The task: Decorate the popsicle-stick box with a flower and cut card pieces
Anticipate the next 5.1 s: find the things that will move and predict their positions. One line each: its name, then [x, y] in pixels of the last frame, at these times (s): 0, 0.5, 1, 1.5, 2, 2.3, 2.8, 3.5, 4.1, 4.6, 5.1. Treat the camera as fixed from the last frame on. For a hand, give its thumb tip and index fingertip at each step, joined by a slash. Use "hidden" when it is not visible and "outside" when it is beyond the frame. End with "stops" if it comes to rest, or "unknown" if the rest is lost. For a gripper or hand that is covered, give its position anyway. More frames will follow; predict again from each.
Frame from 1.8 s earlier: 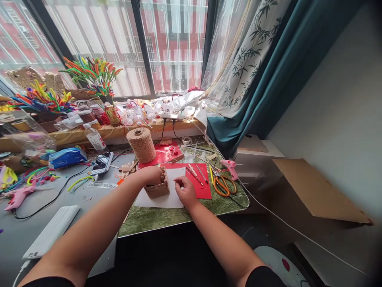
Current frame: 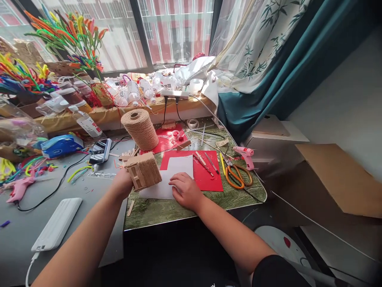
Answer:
twine-wrapped popsicle-stick box: [154, 180] [151, 179] [156, 177] [164, 177] [168, 180] [167, 179] [163, 181] [162, 184] [162, 185] stops
right hand: [173, 190]/[166, 185] [170, 190]/[167, 173] [164, 197]/[173, 166] [165, 197]/[179, 165] [168, 199]/[185, 166] [168, 193]/[182, 167] [166, 195]/[176, 168] [165, 197]/[172, 169] [163, 203]/[170, 170] [162, 203]/[168, 170] [162, 203]/[167, 171]

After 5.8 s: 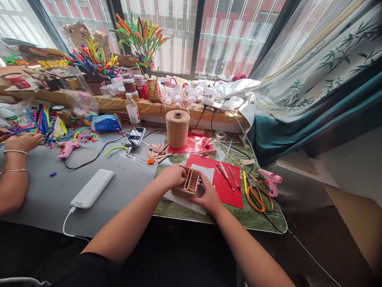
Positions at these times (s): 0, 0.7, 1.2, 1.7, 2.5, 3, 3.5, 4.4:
twine-wrapped popsicle-stick box: [189, 182] [190, 182] [190, 182] [190, 183] [197, 175] [200, 171] [196, 175] [195, 169]
left hand: [184, 180]/[185, 182] [183, 181]/[184, 183] [184, 180]/[186, 181] [185, 183]/[185, 181] [192, 183]/[191, 161] [188, 163]/[189, 160] [194, 180]/[193, 167] [197, 181]/[188, 166]
right hand: [188, 199]/[199, 170] [188, 199]/[199, 169] [189, 200]/[199, 170] [188, 200]/[199, 170] [205, 193]/[213, 168] [210, 183]/[213, 168] [206, 191]/[212, 171] [198, 197]/[199, 181]

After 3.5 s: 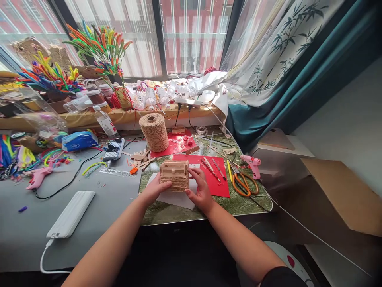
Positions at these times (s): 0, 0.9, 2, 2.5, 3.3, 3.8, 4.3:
twine-wrapped popsicle-stick box: [174, 176] [173, 170] [177, 170] [166, 168] [172, 171] stops
small orange flower: [134, 170] [134, 170] [134, 170] [134, 170] [131, 169] [129, 168] [168, 185]
right hand: [186, 190]/[189, 169] [181, 197]/[177, 182] [187, 181]/[189, 165] [182, 186]/[181, 173] [186, 181]/[186, 179] [189, 180]/[188, 178] [184, 189]/[182, 179]

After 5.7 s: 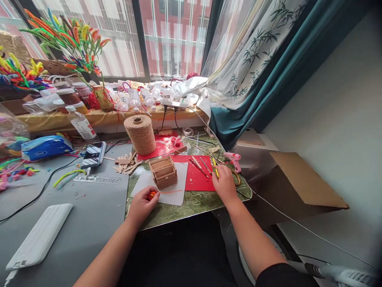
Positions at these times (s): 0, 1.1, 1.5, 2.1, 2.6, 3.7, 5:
small orange flower: [153, 195] [142, 198] [133, 195] [149, 203] [153, 204] [146, 198] [167, 203]
orange-handled scissors: [227, 172] [202, 198] [177, 228] [178, 231] [177, 225] [218, 173] [219, 173]
left hand: [158, 194]/[157, 196] [147, 195]/[148, 195] [138, 191]/[139, 192] [155, 199]/[155, 200] [159, 201]/[160, 204] [154, 196]/[152, 192] [164, 206]/[170, 203]
right hand: [213, 174]/[211, 167] [199, 204]/[197, 200] [173, 233]/[173, 234] [180, 246]/[168, 237] [176, 228]/[171, 232] [214, 174]/[219, 171] [165, 198]/[166, 199]

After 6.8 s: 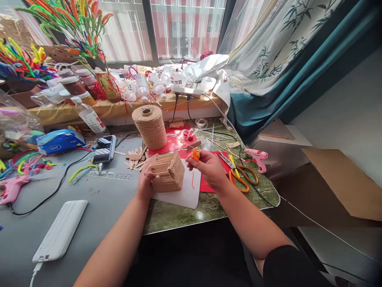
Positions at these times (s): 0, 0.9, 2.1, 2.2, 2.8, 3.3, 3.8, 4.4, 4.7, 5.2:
twine-wrapped popsicle-stick box: [167, 172] [170, 179] [171, 178] [171, 178] [171, 174] [169, 174] stops
small orange flower: [195, 155] [184, 163] [188, 166] [188, 166] [195, 172] [194, 172] [193, 172] [191, 170] [185, 166] [182, 164]
left hand: [152, 173]/[160, 157] [164, 174]/[166, 158] [165, 175]/[167, 158] [165, 174]/[167, 158] [172, 187]/[159, 158] [173, 190]/[155, 160] unknown
right hand: [191, 161]/[191, 160] [181, 171]/[179, 161] [187, 171]/[183, 162] [187, 171]/[184, 163] [192, 175]/[191, 166] [191, 174]/[192, 166] [190, 175]/[191, 168] [187, 175]/[188, 166] [180, 170]/[182, 162] [179, 169]/[178, 161]

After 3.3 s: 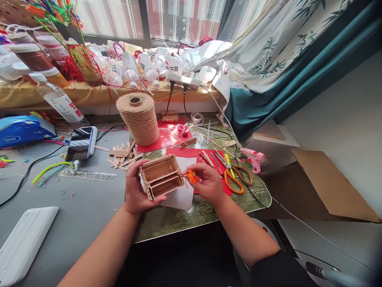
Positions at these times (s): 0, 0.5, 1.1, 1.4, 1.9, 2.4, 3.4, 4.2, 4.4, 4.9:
small orange flower: [190, 176] [189, 176] [188, 175] [181, 170] [177, 166] [175, 165] [174, 163] [170, 179] [168, 176] [170, 164]
right hand: [188, 179]/[189, 169] [186, 180]/[187, 171] [183, 181]/[184, 170] [175, 174]/[177, 164] [174, 172]/[172, 162] [174, 170]/[171, 161] [180, 167]/[169, 154] [179, 186]/[164, 185] [176, 182]/[165, 172] [177, 169]/[169, 162]

